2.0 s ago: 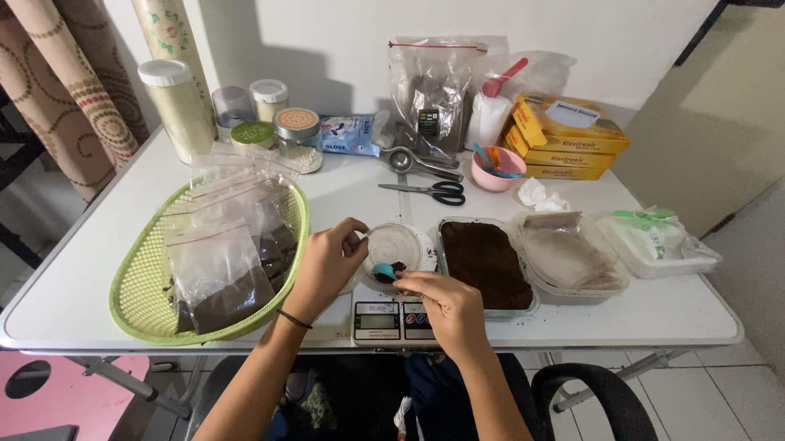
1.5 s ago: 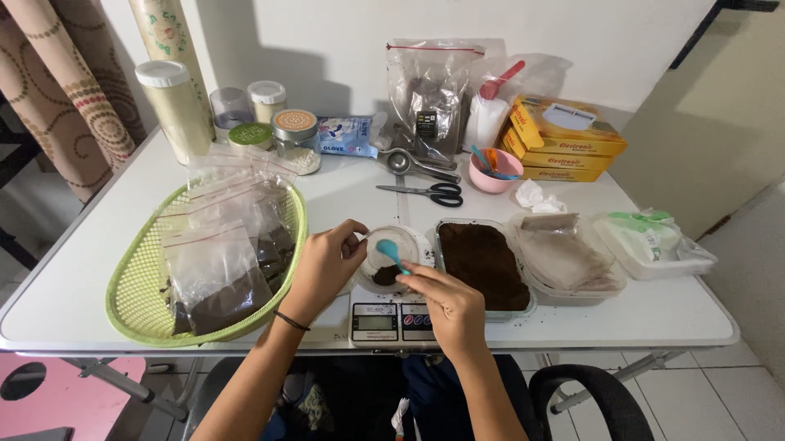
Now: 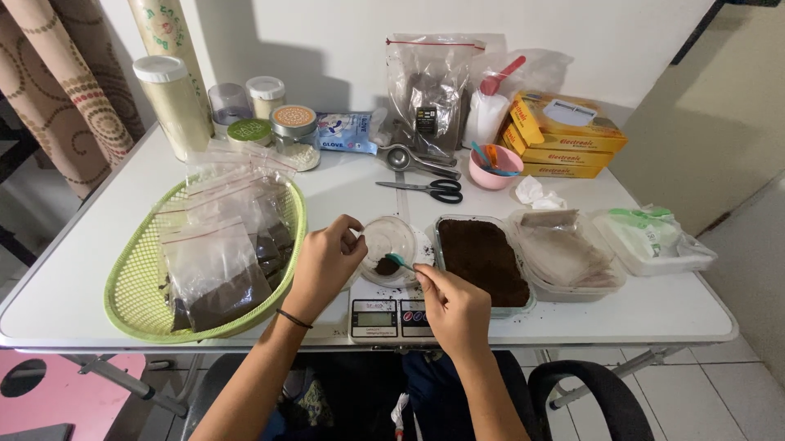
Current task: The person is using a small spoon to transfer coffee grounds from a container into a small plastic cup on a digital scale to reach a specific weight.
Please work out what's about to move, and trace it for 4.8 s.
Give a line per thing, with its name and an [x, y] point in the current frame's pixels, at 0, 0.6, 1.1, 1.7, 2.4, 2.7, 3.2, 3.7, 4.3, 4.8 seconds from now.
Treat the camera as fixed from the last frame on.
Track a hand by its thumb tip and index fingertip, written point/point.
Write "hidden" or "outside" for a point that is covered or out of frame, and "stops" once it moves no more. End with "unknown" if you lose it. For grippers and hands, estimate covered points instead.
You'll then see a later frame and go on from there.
right hand: [422, 272]/[415, 265] [419, 275]/[407, 266] [428, 274]/[411, 268] [431, 271]/[412, 270] [417, 273]/[403, 270] [421, 270]/[407, 267] [419, 275]/[403, 273] [423, 272]/[408, 270] [426, 274]/[413, 276] [424, 276]/[413, 281]

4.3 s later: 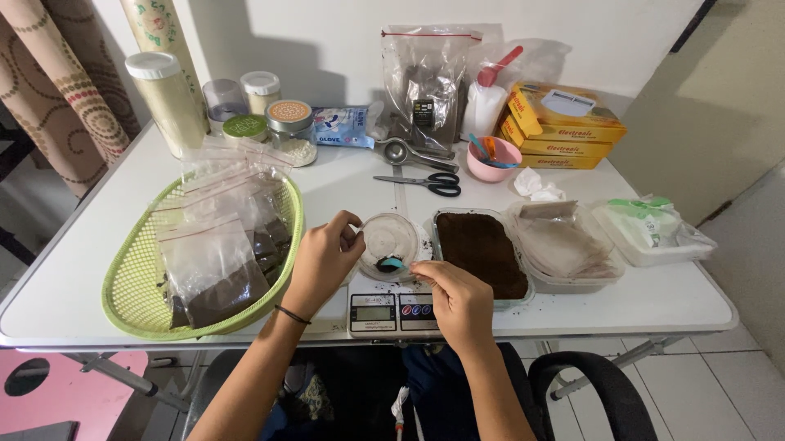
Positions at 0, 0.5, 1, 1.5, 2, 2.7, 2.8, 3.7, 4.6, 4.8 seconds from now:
small teal plastic spoon: [400, 265] [402, 268] [468, 243] [468, 259] [492, 259] stops
small clear plastic cup: [388, 245] [389, 245] [389, 245] [390, 246] [390, 245] [392, 256] [395, 255] [417, 243] [428, 240] [439, 233]
small clear zip bag with coffee grounds: hidden hidden hidden hidden hidden hidden hidden hidden [352, 252] [368, 227]
left hand: [359, 238]/[360, 229] [360, 239]/[360, 228] [361, 239]/[361, 229] [362, 239]/[362, 230] [362, 238]/[362, 228] [367, 232]/[371, 225] [362, 230]/[372, 228] [341, 275]/[338, 275] [343, 244]/[351, 242] [353, 232]/[364, 231]
right hand: [424, 267]/[411, 270] [422, 269]/[411, 275] [500, 249]/[485, 252] [487, 257]/[473, 260] [462, 257]/[463, 233] [419, 247]/[420, 237] [427, 245]/[425, 238] [452, 243]/[454, 236] [464, 239]/[463, 235] [475, 237]/[473, 231]

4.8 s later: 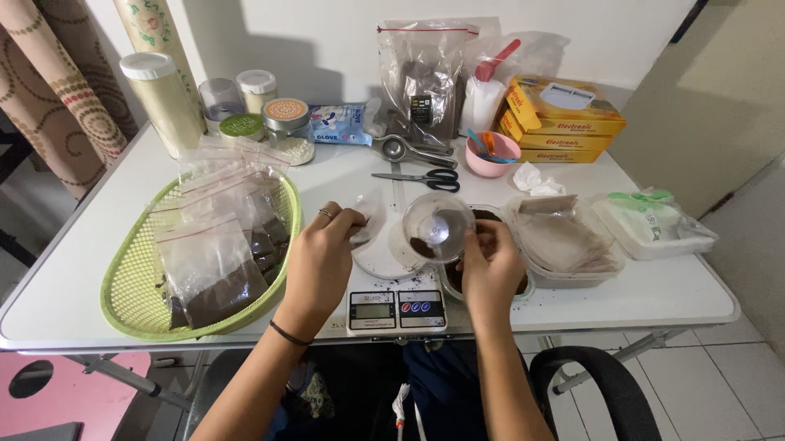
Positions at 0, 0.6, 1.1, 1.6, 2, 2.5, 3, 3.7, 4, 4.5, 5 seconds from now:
small clear plastic cup: [438, 228] [442, 208] [405, 185] [386, 194] [387, 198] [390, 198] [388, 199] [444, 202] [413, 218] [398, 231] [402, 221]
small clear zip bag with coffee grounds: [365, 223] [391, 236] [391, 240] [392, 238] [391, 236] [390, 236] [390, 235] [376, 237] [346, 228] [346, 223] [387, 232]
left hand: [351, 228]/[361, 228] [385, 243]/[386, 244] [385, 241]/[386, 243] [380, 232]/[381, 237] [377, 231]/[378, 235] [373, 229]/[377, 232] [374, 228]/[378, 232] [360, 221]/[362, 223] [328, 206]/[333, 210] [314, 201]/[334, 204] [363, 224]/[383, 232]
right hand: [473, 232]/[471, 225] [478, 215]/[480, 206] [444, 186]/[446, 178] [422, 190]/[425, 183] [418, 201]/[425, 199] [422, 208]/[431, 207] [417, 211]/[427, 217] [460, 230]/[483, 219] [435, 240]/[435, 224] [415, 245]/[404, 244] [413, 237]/[398, 253]

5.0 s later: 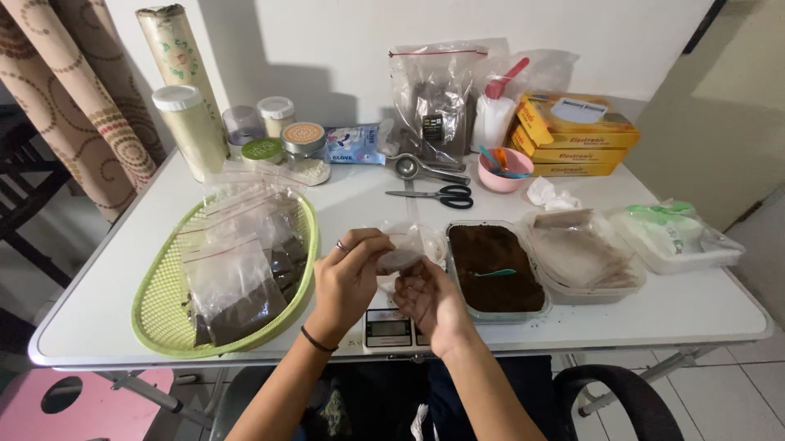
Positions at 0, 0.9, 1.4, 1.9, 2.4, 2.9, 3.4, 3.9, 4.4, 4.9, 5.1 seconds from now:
small clear zip bag with coffee grounds: [399, 251] [405, 261] [408, 265] [413, 266] [416, 264] [419, 262] [424, 266] [425, 275] [423, 283] [431, 276] [441, 261]
left hand: [375, 244]/[394, 251] [380, 240]/[391, 232] [379, 246]/[393, 269] [413, 262]/[418, 259] [414, 270]/[415, 256] [399, 247]/[406, 249] [396, 244]/[416, 255] [422, 266]/[415, 257] [398, 280]/[410, 270] [408, 280]/[406, 234] [468, 315]/[412, 210]
right hand: [425, 255]/[410, 271] [432, 262]/[423, 263] [419, 273]/[415, 265] [425, 275]/[427, 261] [429, 259]/[424, 258] [431, 260]/[423, 257] [439, 262]/[440, 254] [440, 270]/[444, 267] [436, 288]/[449, 296] [464, 271]/[470, 284] [476, 256]/[493, 266]

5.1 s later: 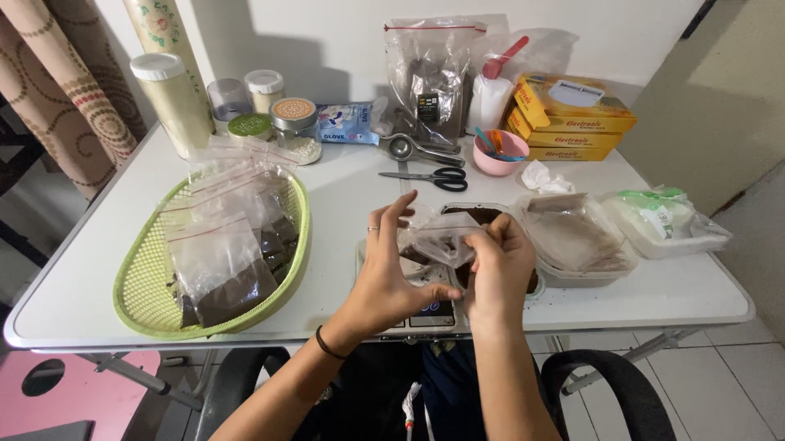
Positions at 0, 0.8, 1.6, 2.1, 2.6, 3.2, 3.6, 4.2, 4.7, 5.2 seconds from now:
small clear zip bag with coffee grounds: [438, 243] [430, 243] [417, 253] [428, 280] [410, 258] [401, 279] [411, 274] [432, 253] [452, 257] [460, 256]
left hand: [467, 297]/[410, 189] [409, 244]/[372, 202] [404, 238]/[401, 201] [406, 246]/[416, 211] [386, 224]/[390, 204] [376, 225]/[385, 206] [377, 226]/[381, 205] [434, 271]/[411, 213] [437, 293]/[432, 239] [434, 260]/[436, 263]
right hand: [473, 238]/[491, 248] [411, 246]/[436, 235] [416, 260]/[438, 243] [472, 242]/[471, 271] [434, 260]/[444, 265] [423, 283]/[438, 274] [449, 250]/[446, 270] [454, 243]/[467, 216] [490, 230]/[515, 216] [495, 227]/[509, 230]

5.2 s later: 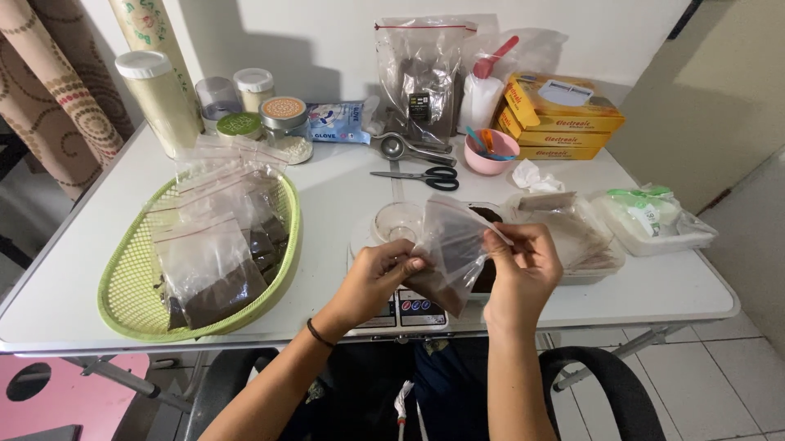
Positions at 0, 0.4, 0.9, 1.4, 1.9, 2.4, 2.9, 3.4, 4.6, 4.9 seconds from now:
small clear zip bag with coffee grounds: [451, 255] [455, 267] [451, 272] [451, 276] [441, 265] [410, 248] [430, 243] [423, 272] [415, 274] [423, 265]
left hand: [426, 259]/[428, 262] [430, 279]/[427, 267] [424, 266]/[424, 259] [422, 250]/[426, 260] [388, 229]/[395, 247] [344, 224]/[351, 233] [381, 237]/[384, 237] [402, 238]/[395, 232] [402, 237]/[400, 235] [402, 241]/[402, 238]
right hand: [485, 226]/[500, 228] [486, 231]/[495, 232] [473, 230]/[478, 224] [487, 227]/[494, 230] [495, 230]/[497, 231] [451, 249]/[459, 286] [477, 235]/[471, 252] [462, 242]/[461, 247] [451, 244]/[455, 245] [450, 246]/[455, 247]

